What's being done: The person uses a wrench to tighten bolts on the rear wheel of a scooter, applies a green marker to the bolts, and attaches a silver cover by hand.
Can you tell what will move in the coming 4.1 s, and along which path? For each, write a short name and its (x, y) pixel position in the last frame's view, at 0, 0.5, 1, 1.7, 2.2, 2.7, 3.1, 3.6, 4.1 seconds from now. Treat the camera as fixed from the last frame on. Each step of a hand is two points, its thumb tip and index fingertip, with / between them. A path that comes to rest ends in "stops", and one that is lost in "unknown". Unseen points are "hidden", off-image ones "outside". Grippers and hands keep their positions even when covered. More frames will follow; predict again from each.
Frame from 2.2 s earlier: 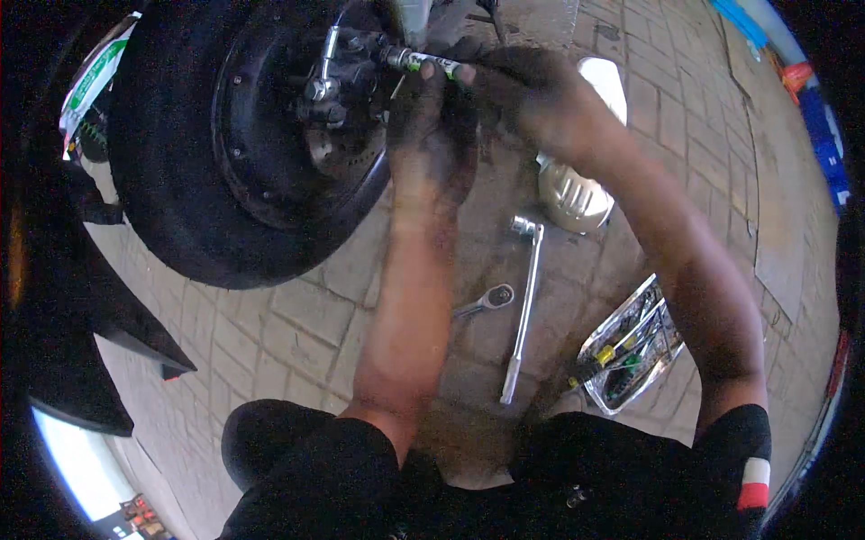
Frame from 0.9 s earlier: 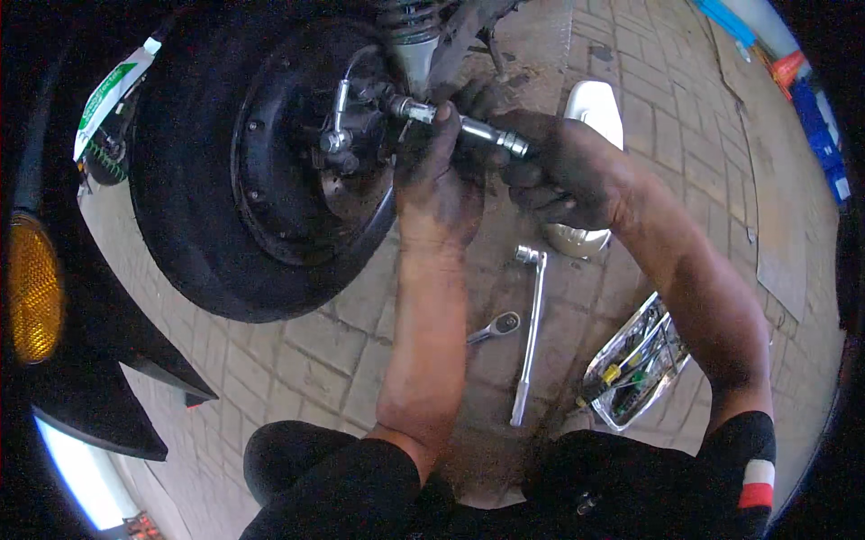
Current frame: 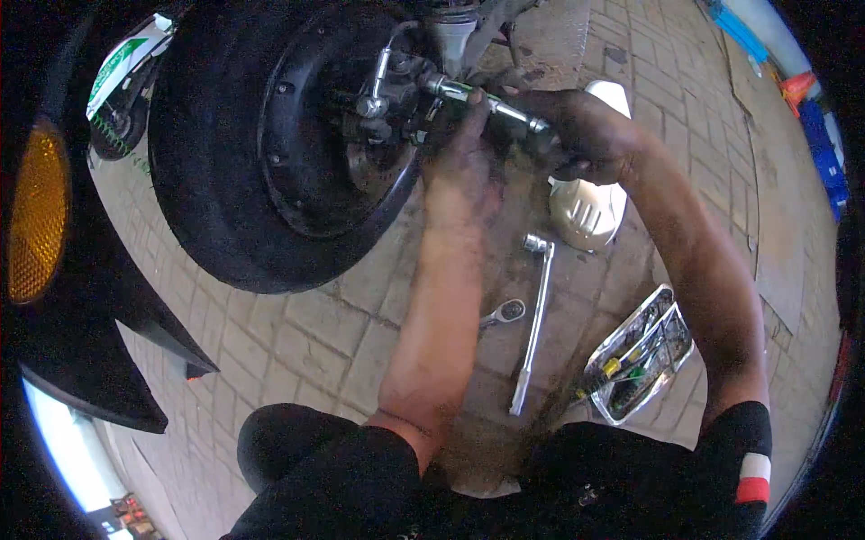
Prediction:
chrome socket extension with green label: (489, 103) (488, 96) (487, 97) (517, 156) (445, 230) (489, 267) (494, 249) (467, 226) (501, 218)
ratchet wrench with black handle: (484, 321) (484, 321) (484, 321) (484, 321) (464, 337) (548, 321) (562, 339) (595, 306) (603, 302)
left hand: (478, 92)/(484, 92) (478, 84)/(476, 76) (470, 78)/(477, 71) (527, 138)/(517, 142) (459, 237)/(438, 228) (492, 226)/(518, 235) (510, 211)/(527, 222) (459, 200)/(474, 200) (498, 192)/(514, 186)
right hand: (519, 124)/(506, 122) (519, 124)/(510, 102) (523, 114)/(506, 110) (505, 259)/(500, 255) (464, 336)/(454, 326) (548, 305)/(542, 285) (587, 258)/(561, 250) (574, 234)/(558, 226) (575, 228)/(563, 240)

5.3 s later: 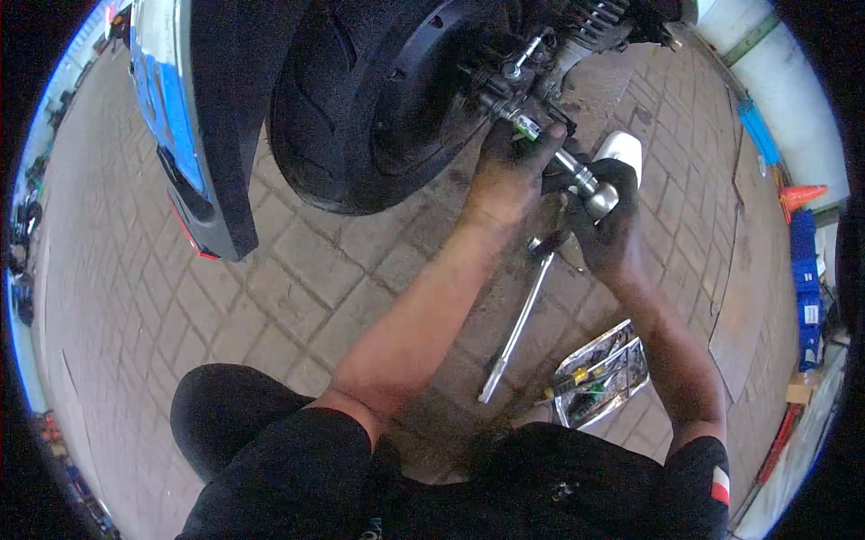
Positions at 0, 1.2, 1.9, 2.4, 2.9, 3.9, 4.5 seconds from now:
chrome socket extension with green label: (543, 140) (537, 141) (542, 141) (543, 142) (543, 141) (536, 193) (530, 138)
ratchet wrench with black handle: (565, 229) (532, 270) (542, 271) (550, 268) (545, 272) (570, 280) (570, 225)
left hand: (557, 130)/(543, 114) (532, 135)/(539, 136) (522, 126)/(528, 121) (525, 125)/(534, 122) (527, 122)/(535, 116) (520, 170)/(533, 177) (525, 130)/(526, 127)
right hand: (571, 194)/(597, 163) (551, 208)/(580, 173) (579, 230)/(578, 193) (583, 224)/(574, 208) (579, 218)/(564, 192) (574, 261)/(567, 235) (569, 201)/(579, 170)

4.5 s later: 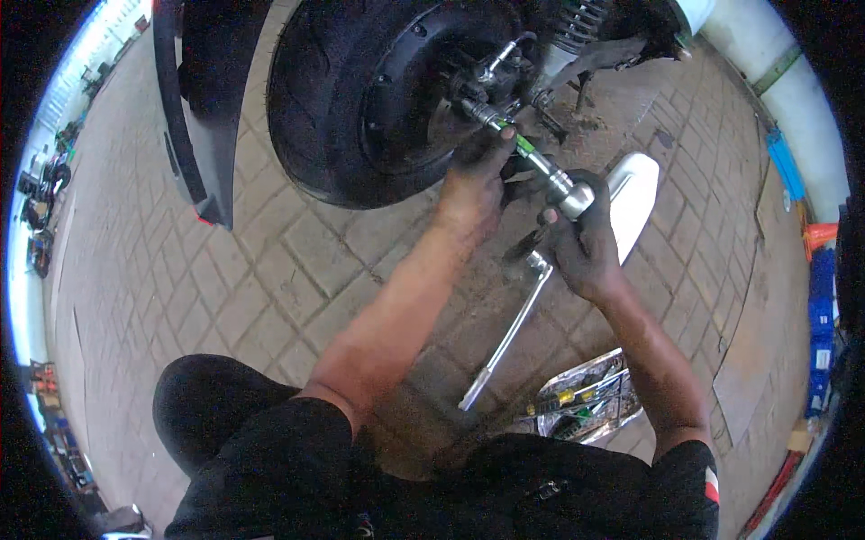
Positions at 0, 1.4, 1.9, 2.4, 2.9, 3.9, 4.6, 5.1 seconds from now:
chrome socket extension with green label: (520, 144) (524, 151) (523, 140) (519, 139) (527, 144) (534, 162) (561, 109) (555, 104)
ratchet wrench with black handle: (546, 229) (548, 235) (524, 262) (537, 217) (550, 237) (553, 258) (574, 212) (583, 204)
left hand: (512, 135)/(517, 134) (560, 271)/(553, 258) (503, 308)/(486, 286) (541, 247)/(526, 197) (545, 264)/(548, 260) (561, 257)/(560, 232) (564, 117)/(566, 118) (561, 99)/(572, 105)
right hand: (558, 209)/(571, 179) (550, 210)/(584, 188) (561, 173)/(560, 172) (544, 179)/(554, 162) (543, 170)/(549, 165) (561, 190)/(567, 181) (582, 127)/(583, 125) (579, 124)/(584, 122)

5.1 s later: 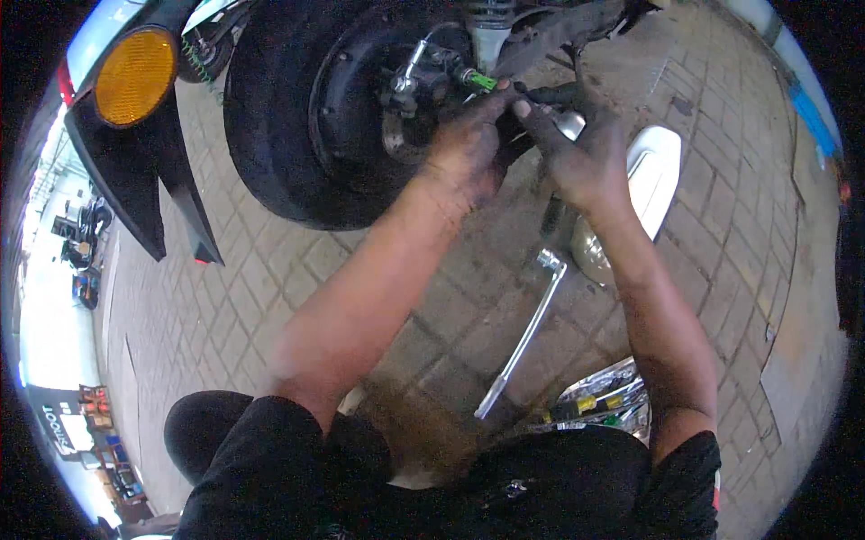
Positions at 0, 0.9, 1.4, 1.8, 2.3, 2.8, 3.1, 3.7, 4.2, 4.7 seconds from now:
chrome socket extension with green label: (503, 92) (520, 102) (513, 92) (527, 105) (522, 101) (521, 103) (522, 107) (526, 116) (535, 124) (690, 379)
ratchet wrench with black handle: (558, 196) (535, 222) (564, 197) (552, 210) (565, 170) (566, 182) (574, 169) (587, 175) (586, 176) (674, 419)
left hand: (507, 85)/(526, 88) (534, 259)/(525, 256) (566, 233)/(563, 215) (562, 240)/(561, 239) (599, 201)/(597, 172) (563, 239)/(555, 201) (602, 213)/(596, 164) (622, 212)/(615, 169) (581, 221)/(571, 180) (497, 322)/(504, 303)
right hand: (532, 107)/(544, 103) (537, 97)/(547, 112) (537, 104)/(552, 99) (545, 106)/(559, 113) (532, 123)/(547, 107) (541, 117)/(559, 105) (530, 119)/(551, 112) (530, 118)/(551, 117) (578, 164)/(589, 148) (666, 409)/(681, 391)

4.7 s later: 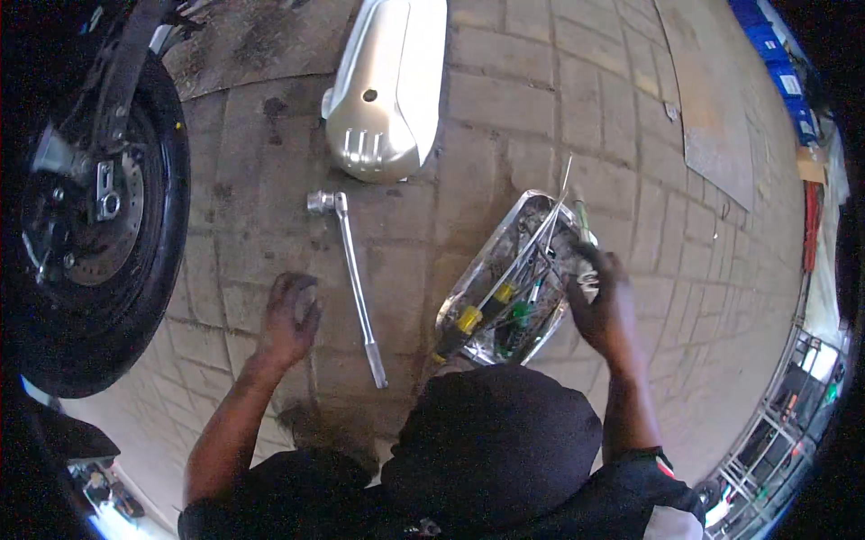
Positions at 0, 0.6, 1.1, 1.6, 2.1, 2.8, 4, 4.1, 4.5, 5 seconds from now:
white marker with green tip: hidden hidden hidden (385, 259) (156, 278) (151, 244) (146, 245) (157, 244) (149, 249) (136, 248)
green marker cap: hidden hidden hidden (346, 299) (182, 354) (251, 372) (256, 363) (254, 365) (261, 364) (263, 366)
left hand: (317, 301)/(310, 279) (373, 291)/(370, 270) (369, 318)/(368, 299) (366, 308)/(353, 263) (190, 355)/(217, 351) (249, 379)/(271, 379) (249, 368)/(274, 369) (250, 370)/(274, 370) (255, 370)/(280, 364) (257, 369)/(281, 367)
right hand: (570, 279)/(578, 247) (548, 230)/(544, 214) (558, 234)/(562, 219) (400, 218)/(413, 206) (145, 330)/(166, 305) (154, 252)/(125, 233) (145, 252)/(126, 238) (152, 243)/(137, 231) (147, 250)/(127, 237) (134, 251)/(116, 237)

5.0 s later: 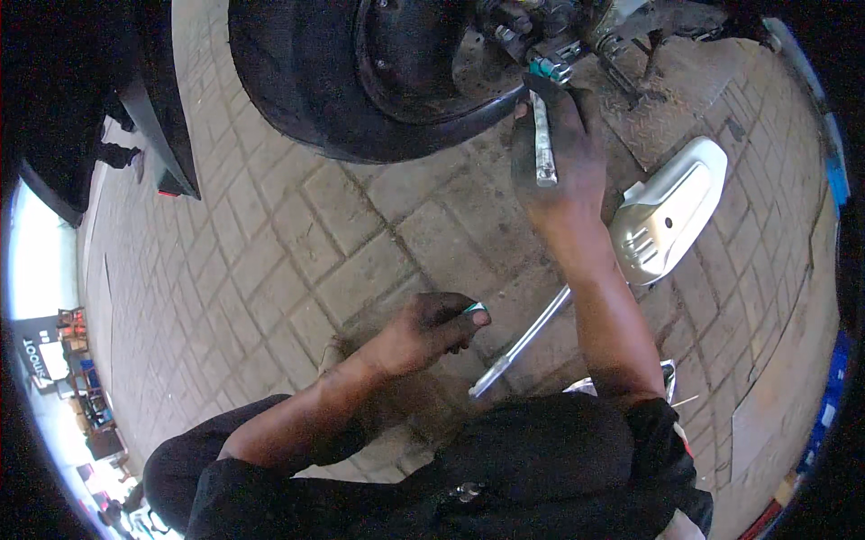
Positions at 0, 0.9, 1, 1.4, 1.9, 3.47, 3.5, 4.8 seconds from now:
white marker with green tip: (542, 127) (552, 139) (531, 132) (518, 112) (524, 103) (645, 133) (655, 121) hidden
green marker cap: (476, 310) (470, 313) (463, 313) (460, 313) (471, 313) (485, 340) (478, 341) (464, 352)
left hand: (487, 313)/(477, 324) (477, 315)/(468, 327) (472, 316)/(463, 326) (472, 317)/(462, 328) (479, 318)/(468, 329) (498, 352)/(484, 339) (488, 353)/(476, 341) (480, 364)/(463, 360)
right hand: (533, 123)/(535, 94) (525, 115)/(538, 86) (505, 108)/(524, 79) (491, 91)/(517, 55) (503, 96)/(505, 56) (653, 124)/(636, 108) (654, 115)/(641, 95) (649, 39)/(643, 26)

